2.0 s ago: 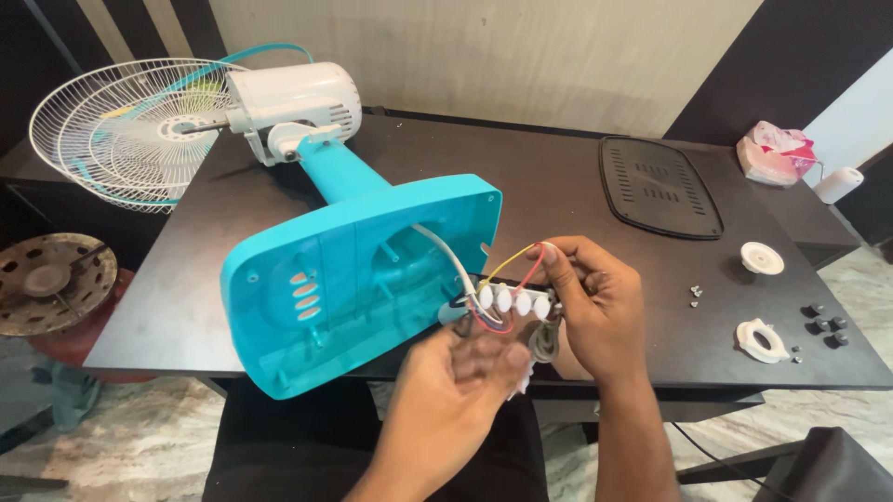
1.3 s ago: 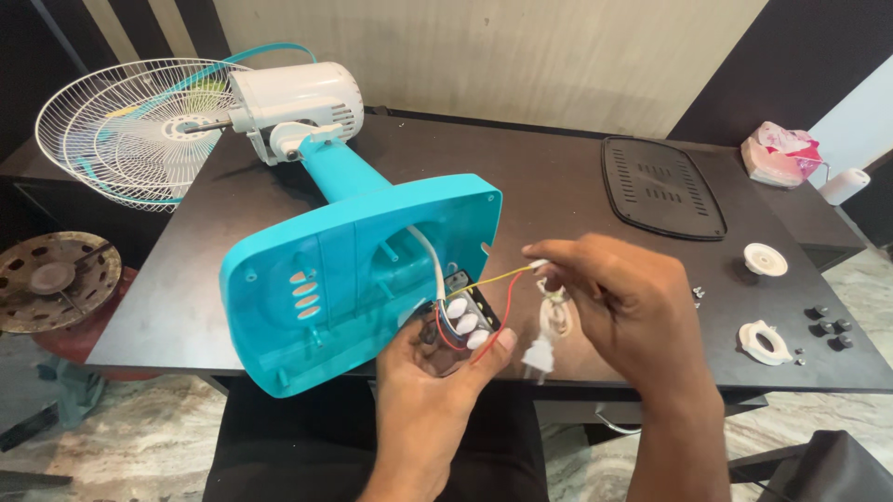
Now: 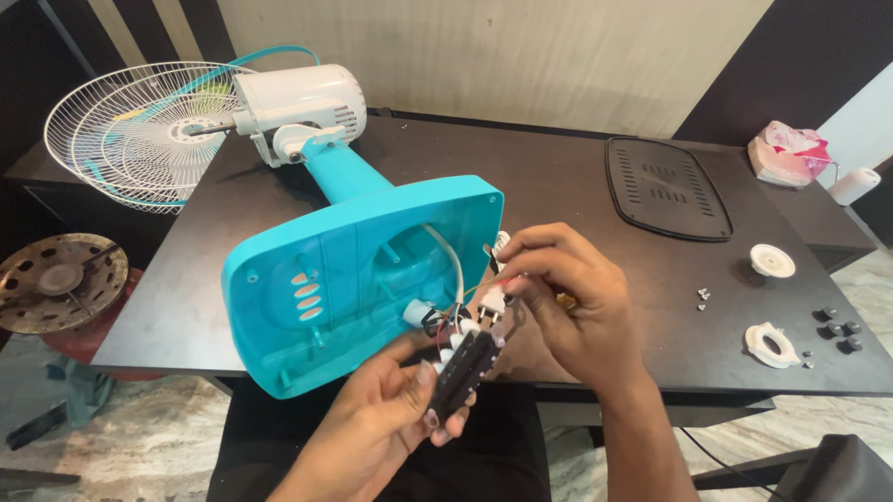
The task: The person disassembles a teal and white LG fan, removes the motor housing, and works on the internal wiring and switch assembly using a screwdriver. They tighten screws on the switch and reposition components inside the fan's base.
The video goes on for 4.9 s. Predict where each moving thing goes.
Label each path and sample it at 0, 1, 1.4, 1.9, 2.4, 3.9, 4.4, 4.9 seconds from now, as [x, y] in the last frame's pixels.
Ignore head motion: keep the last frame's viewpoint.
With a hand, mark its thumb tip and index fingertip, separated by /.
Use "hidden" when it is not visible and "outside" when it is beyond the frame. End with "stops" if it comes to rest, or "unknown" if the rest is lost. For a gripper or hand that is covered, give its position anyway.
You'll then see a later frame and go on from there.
black switch assembly with white buttons: [462, 371] [383, 327] [340, 317] [337, 327] [345, 316] [322, 307] [321, 307] [326, 300]
white cylindrical capacitor: [420, 314] [434, 317] [407, 255] [403, 248] stops
left hand: [433, 367]/[462, 342] [375, 338]/[392, 275] [346, 340]/[351, 278] [337, 353]/[332, 293] [330, 329]/[347, 294] [260, 331]/[255, 284] [321, 309]/[276, 292] [348, 302]/[282, 271]
right hand: [507, 276]/[502, 272] [437, 334]/[453, 321] [413, 282]/[432, 258] [439, 327]/[465, 296] [357, 332]/[359, 304] [337, 306]/[344, 300] [337, 310]/[345, 301] [345, 303]/[362, 278]

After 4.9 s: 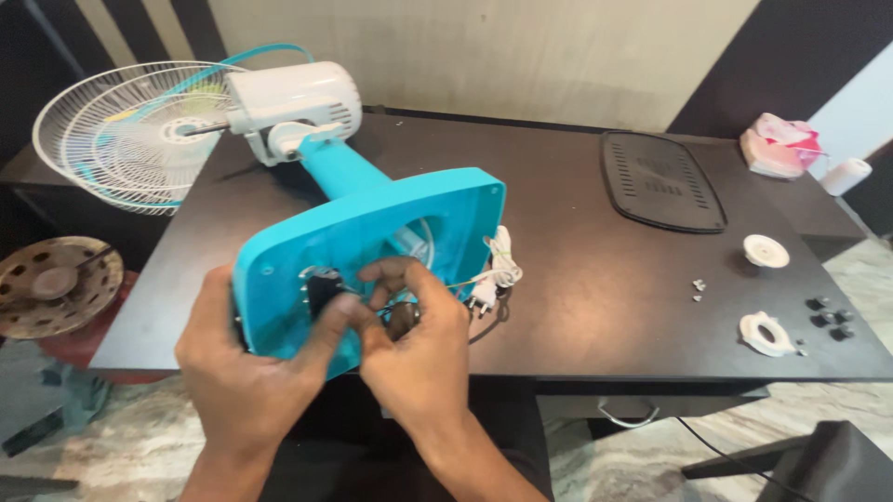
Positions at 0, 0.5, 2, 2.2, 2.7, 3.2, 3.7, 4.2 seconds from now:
teal and white table fan: [354, 216] [362, 209] [348, 212] [345, 214] [339, 217] [336, 220] stops
small metal screw: [695, 283] [695, 283] [605, 243] [480, 236] [367, 288] hidden hidden hidden
left hand: [348, 301]/[280, 272] [350, 298]/[289, 277] [350, 292]/[296, 268] [350, 286]/[269, 236] [348, 286]/[271, 253] [347, 285]/[274, 258] stops
right hand: [345, 303]/[361, 276] [587, 280]/[593, 261] [615, 241]/[619, 235] [503, 249]/[494, 234] [376, 301]/[378, 279] [344, 276]/[345, 265] [330, 274]/[339, 265] [315, 272]/[338, 273]

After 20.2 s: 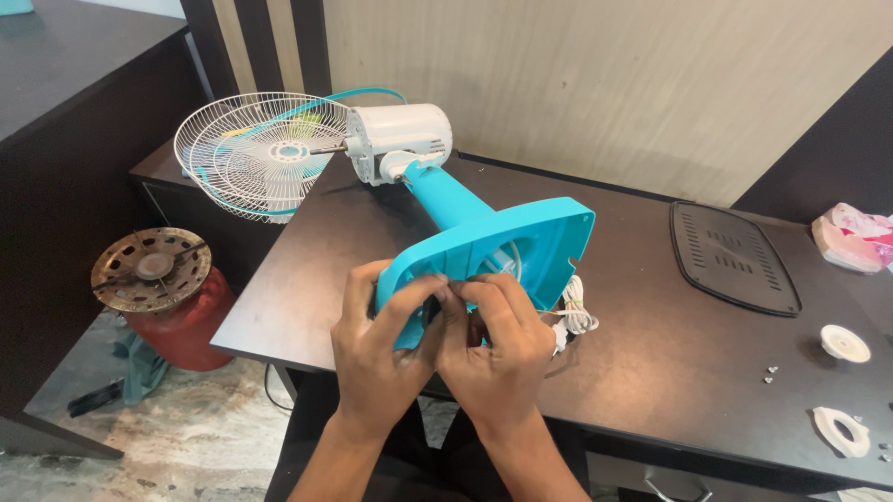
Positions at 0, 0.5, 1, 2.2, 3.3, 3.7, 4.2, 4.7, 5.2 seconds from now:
yellow-handled screwdriver: hidden hidden [480, 358] [565, 311] [608, 334] [551, 342] [531, 331] stops
left hand: [450, 305]/[437, 277] [454, 306]/[439, 270] [451, 297]/[455, 269] [448, 287]/[443, 275] [447, 287]/[441, 275] [447, 290]/[440, 278] stops
right hand: [446, 287]/[456, 291] [442, 287]/[457, 280] [452, 282]/[455, 273] [566, 285]/[565, 232] [592, 313]/[571, 264] [511, 313]/[526, 309] [494, 308]/[505, 303] [491, 318]/[501, 311] [486, 322]/[511, 295]

